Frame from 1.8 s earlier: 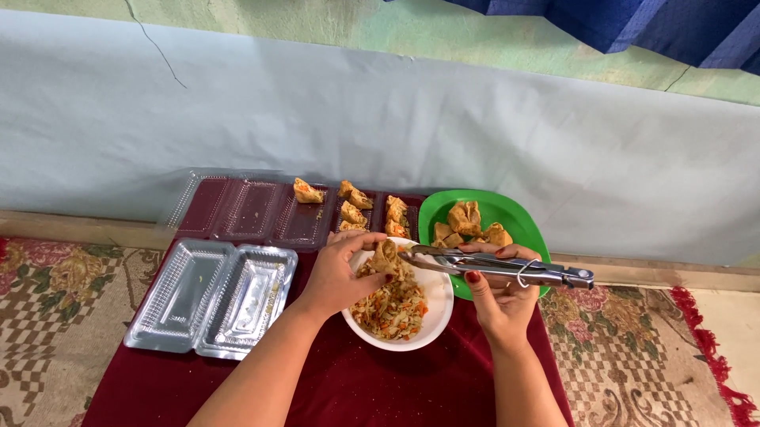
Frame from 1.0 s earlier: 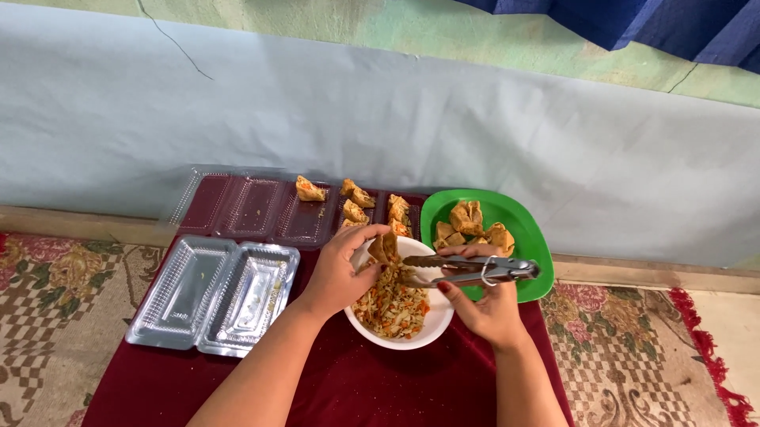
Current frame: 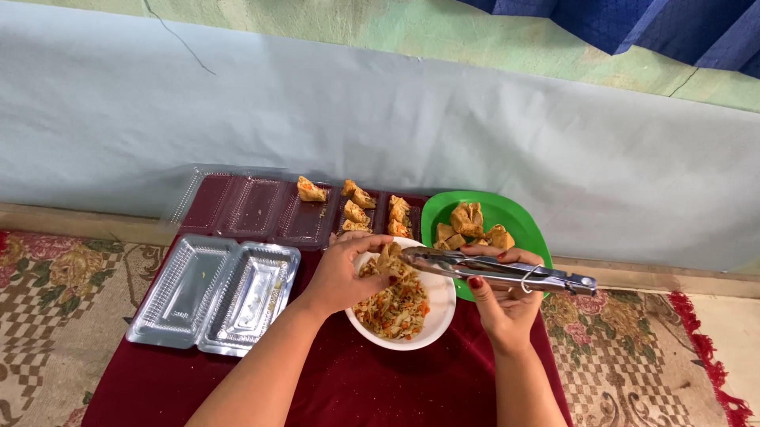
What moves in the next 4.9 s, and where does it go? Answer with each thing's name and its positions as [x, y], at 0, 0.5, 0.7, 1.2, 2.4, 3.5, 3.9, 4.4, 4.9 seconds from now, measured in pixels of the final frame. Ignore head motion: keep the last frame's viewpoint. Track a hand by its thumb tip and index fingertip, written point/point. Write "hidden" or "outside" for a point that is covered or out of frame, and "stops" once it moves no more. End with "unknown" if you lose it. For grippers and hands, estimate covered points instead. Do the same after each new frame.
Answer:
metal tongs: [499, 270] [490, 272] [491, 278] [476, 275] [516, 261] [496, 271] [506, 264] [487, 265] [476, 276]
fried tofu pocket: [389, 261] [387, 253] [386, 251] [381, 247] [389, 258] [391, 263] [384, 248] stops
left hand: [388, 279]/[389, 242] [391, 274]/[391, 241] [391, 271]/[390, 236] [381, 266]/[383, 227] [394, 272]/[389, 243] [396, 281]/[392, 249] [393, 269]/[377, 233] [383, 266]/[372, 231] [380, 267]/[378, 229]
right hand: [473, 272]/[506, 258] [468, 286]/[492, 263] [465, 290]/[486, 267] [456, 290]/[461, 256] [506, 266]/[533, 250] [470, 280]/[495, 260] [485, 275]/[507, 248] [463, 277]/[481, 257] [455, 291]/[467, 267]

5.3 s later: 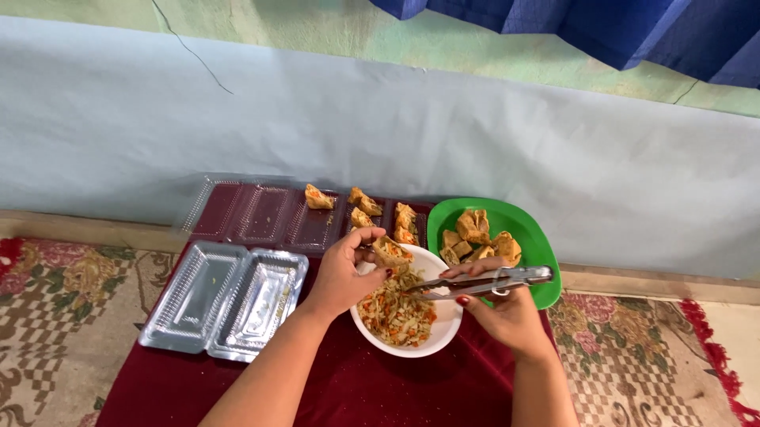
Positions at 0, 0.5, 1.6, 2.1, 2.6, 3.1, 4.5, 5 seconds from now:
metal tongs: [481, 282] [513, 276] [500, 281] [518, 275] [475, 276] [513, 272] [501, 276] [503, 276]
fried tofu pocket: [391, 253] [405, 270] [405, 275] [396, 257] [391, 248] [406, 271] stops
left hand: [383, 272]/[385, 235] [402, 287]/[400, 257] [408, 291]/[403, 262] [400, 278]/[390, 247] [384, 267]/[380, 232] [400, 288]/[401, 259] stops
right hand: [460, 295]/[470, 276] [492, 285]/[518, 266] [476, 292]/[496, 271] [502, 288]/[525, 262] [454, 289]/[468, 268] [498, 279]/[523, 264] [480, 285]/[502, 268] [481, 285]/[504, 267]

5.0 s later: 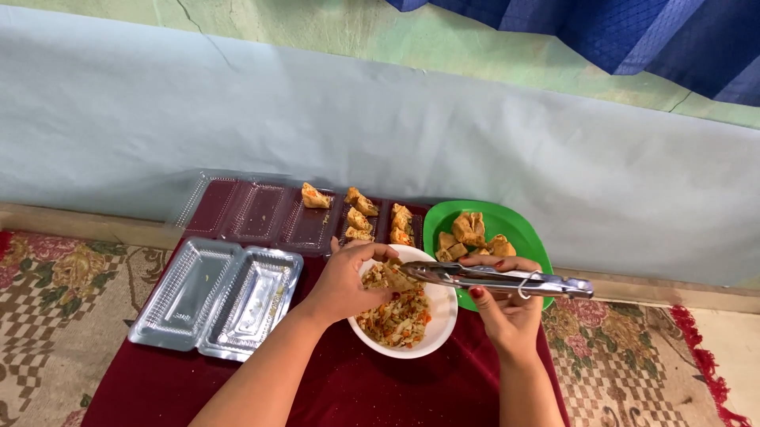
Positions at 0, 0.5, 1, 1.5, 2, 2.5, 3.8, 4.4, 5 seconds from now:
metal tongs: [498, 279] [508, 273] [466, 279] [477, 277] [521, 273] [497, 278] [514, 276] [459, 292] [502, 275]
fried tofu pocket: [398, 275] [397, 268] [380, 244] [384, 248] [396, 267] [397, 273] [395, 267] [387, 255] [397, 270]
left hand: [396, 294]/[397, 262] [394, 284]/[390, 255] [379, 262]/[370, 231] [379, 269]/[373, 236] [389, 285]/[390, 254] [394, 292]/[394, 258] [393, 284]/[390, 252] [388, 271]/[379, 240] [394, 288]/[393, 257]
right hand: [476, 287]/[500, 270] [487, 281]/[512, 265] [445, 291]/[461, 265] [457, 288]/[471, 269] [504, 279]/[529, 265] [474, 287]/[500, 269] [496, 282]/[520, 267] [438, 305]/[451, 284] [483, 283]/[509, 267]

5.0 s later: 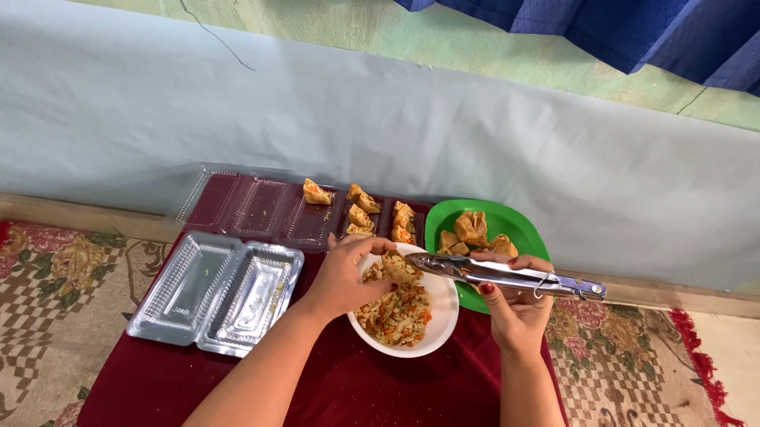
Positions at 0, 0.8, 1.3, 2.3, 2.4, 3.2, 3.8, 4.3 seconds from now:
metal tongs: [505, 275] [497, 278] [501, 279] [518, 279] [513, 278] [498, 282] [491, 286] [489, 286]
fried tofu pocket: [399, 268] [401, 272] [390, 255] [396, 263] [399, 268] [401, 275] stops
left hand: [396, 286]/[394, 255] [399, 289]/[398, 258] [388, 272]/[382, 239] [394, 279]/[391, 247] [399, 283]/[393, 253] [397, 293]/[400, 259] stops
right hand: [486, 283]/[513, 267] [475, 287]/[499, 267] [483, 292]/[499, 270] [497, 286]/[524, 270] [490, 286]/[517, 271] [476, 292]/[504, 276] [468, 296]/[496, 277] [464, 296]/[491, 278]

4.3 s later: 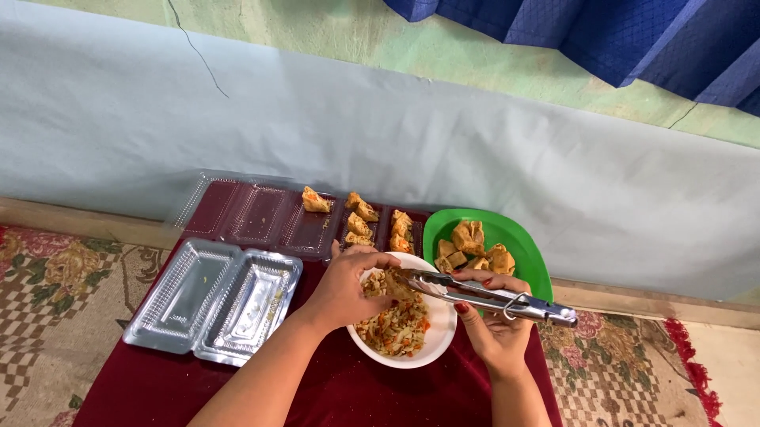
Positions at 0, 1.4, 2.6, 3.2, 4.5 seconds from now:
metal tongs: [487, 295] [485, 296] [502, 292] [514, 283] [483, 304]
fried tofu pocket: [398, 285] [397, 284] [399, 280] [390, 262] [387, 259]
left hand: [398, 302]/[399, 270] [393, 303]/[401, 268] [396, 298]/[397, 265] [387, 280]/[384, 247] [387, 277]/[381, 244]
right hand: [462, 305]/[489, 287] [464, 307]/[485, 291] [478, 299]/[502, 283] [500, 300]/[523, 270] [458, 324]/[466, 289]

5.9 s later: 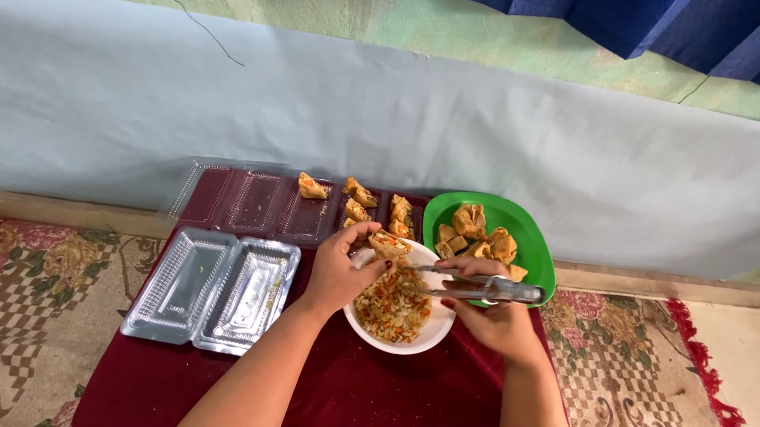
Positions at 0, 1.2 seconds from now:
right hand: [450, 299]/[463, 275] [450, 311]/[453, 289]

